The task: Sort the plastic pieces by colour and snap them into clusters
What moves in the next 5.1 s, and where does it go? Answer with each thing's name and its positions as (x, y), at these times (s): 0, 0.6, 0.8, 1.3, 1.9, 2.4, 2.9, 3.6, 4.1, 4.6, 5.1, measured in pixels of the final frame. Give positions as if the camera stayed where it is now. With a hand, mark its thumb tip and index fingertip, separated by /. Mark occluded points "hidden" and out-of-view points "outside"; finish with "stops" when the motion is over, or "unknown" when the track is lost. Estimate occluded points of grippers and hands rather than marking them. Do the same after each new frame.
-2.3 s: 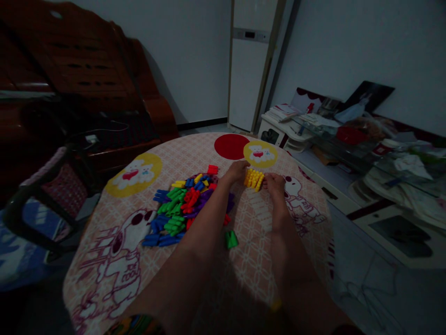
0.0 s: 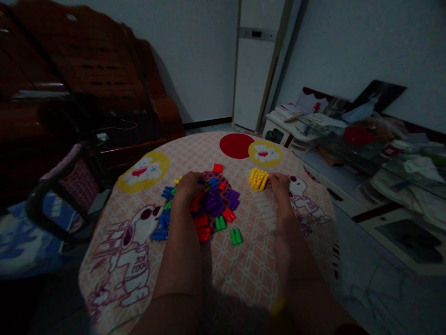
yellow plastic piece: hidden hidden hidden (230, 171) (252, 174) (251, 174) (250, 175) (250, 175) hidden hidden hidden
yellow plastic piece: (177, 181) (177, 181) (177, 181) (177, 181) (177, 181) (177, 181) (177, 181) (184, 175) (246, 179) (248, 182) (248, 182)
left hand: (201, 187)/(204, 183) (211, 187)/(206, 185) (209, 187)/(208, 189) (227, 172)/(229, 168) (248, 171)/(248, 171) (244, 172)/(244, 170) (234, 166)/(235, 167) (185, 173)/(183, 172) (245, 181)/(243, 178) (247, 188)/(246, 183) (249, 188)/(245, 181)

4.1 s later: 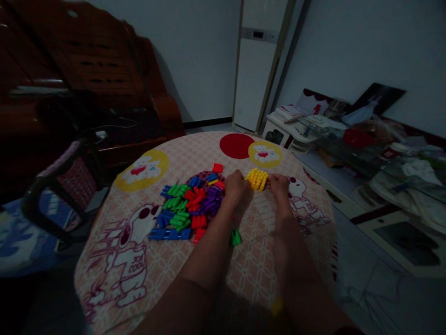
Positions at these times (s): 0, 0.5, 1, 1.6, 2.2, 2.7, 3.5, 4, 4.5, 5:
yellow plastic piece: (213, 181) (213, 181) (213, 181) (223, 178) (233, 174) (246, 173) hidden hidden hidden hidden
purple plastic piece: hidden hidden hidden hidden hidden hidden hidden (229, 189) (232, 193) (285, 178)
left hand: (244, 181)/(242, 178) (247, 188)/(245, 183) (248, 188)/(244, 181) (213, 179)/(215, 176) (232, 175)/(233, 172) (242, 174)/(244, 169) (147, 147)/(148, 145) (163, 151)/(166, 148) (139, 148)/(142, 141) (148, 150)/(150, 144)
right hand: (269, 176)/(265, 177) (269, 176)/(266, 177) (269, 176)/(265, 177) (270, 176)/(265, 177) (270, 176)/(266, 177) (269, 176)/(265, 177) (215, 202)/(210, 193) (227, 197)/(217, 188) (228, 199)/(225, 195) (284, 174)/(286, 170)

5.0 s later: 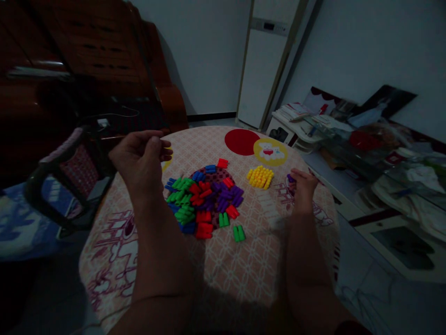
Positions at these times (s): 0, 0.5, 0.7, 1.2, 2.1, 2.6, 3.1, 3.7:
purple plastic piece: hidden hidden hidden hidden (247, 179) (301, 181) (296, 180) (296, 181)
left hand: (159, 141)/(161, 135) (195, 160)/(196, 155) (214, 178)/(218, 174) (224, 195)/(227, 189) (245, 179)/(243, 175) (231, 176)/(231, 174) (224, 177)/(226, 176) (233, 191)/(237, 186)
right hand: (291, 173)/(292, 169) (295, 175)/(298, 175) (297, 177)/(300, 174) (299, 177)/(299, 174) (245, 182)/(245, 179) (301, 181)/(301, 184) (295, 178)/(297, 180) (247, 181)/(246, 179)

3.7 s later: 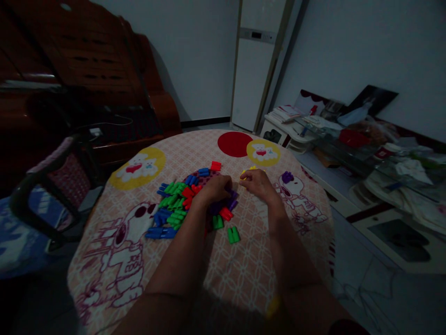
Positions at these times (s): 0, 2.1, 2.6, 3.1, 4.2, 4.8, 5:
purple plastic piece: hidden hidden hidden hidden (273, 188) (287, 175) (283, 175)
left hand: (227, 193)/(230, 188) (227, 173)/(225, 172) (207, 179)/(208, 177) (214, 184)/(215, 181) (239, 179)/(240, 177) (235, 178)/(237, 176) (233, 177)/(235, 176)

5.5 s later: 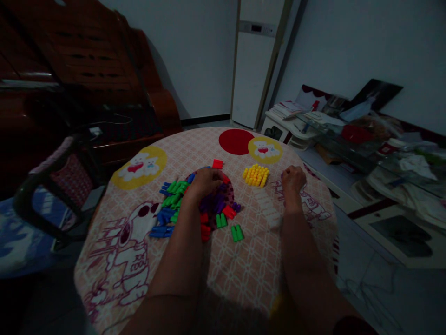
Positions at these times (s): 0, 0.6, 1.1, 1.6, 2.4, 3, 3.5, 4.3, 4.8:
purple plastic piece: hidden hidden (241, 176) (289, 180) (289, 180) hidden hidden hidden hidden
purple plastic piece: (236, 207) (236, 207) (236, 207) (236, 207) (236, 206) (244, 195) (299, 183) (294, 182) hidden
left hand: (219, 183)/(224, 182) (225, 189)/(227, 182) (239, 176)/(240, 174) (229, 170)/(230, 168) (221, 172)/(221, 172) (221, 172)/(220, 173) (221, 174)/(222, 175) (199, 168)/(201, 165) (181, 162)/(182, 159)
right hand: (287, 171)/(285, 173) (269, 164)/(267, 167) (243, 177)/(241, 175) (294, 177)/(288, 175) (240, 205)/(239, 202) (250, 190)/(246, 192) (305, 181)/(302, 182) (214, 199)/(211, 190) (211, 203)/(207, 199)

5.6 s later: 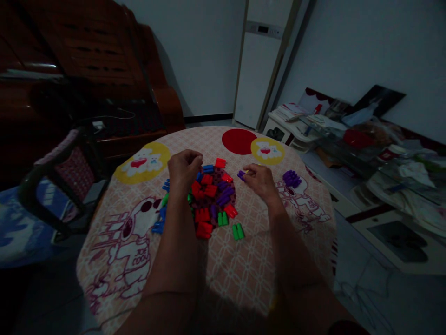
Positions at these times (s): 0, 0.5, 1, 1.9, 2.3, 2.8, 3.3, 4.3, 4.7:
purple plastic piece: (241, 175) (263, 184) (285, 195) (293, 186) hidden hidden hidden hidden hidden
left hand: (200, 158)/(202, 157) (206, 161)/(208, 159) (222, 166)/(222, 165) (221, 167)/(223, 167) (244, 185)/(244, 175) (248, 187)/(245, 179) (250, 183)/(247, 175) (250, 177)/(248, 162) (200, 174)/(200, 169)
right hand: (242, 176)/(240, 174) (265, 180)/(260, 176) (289, 193)/(283, 191) (301, 184)/(295, 181) (272, 192)/(272, 183) (272, 187)/(268, 180) (269, 183)/(266, 177) (267, 173)/(265, 166) (259, 186)/(256, 187)

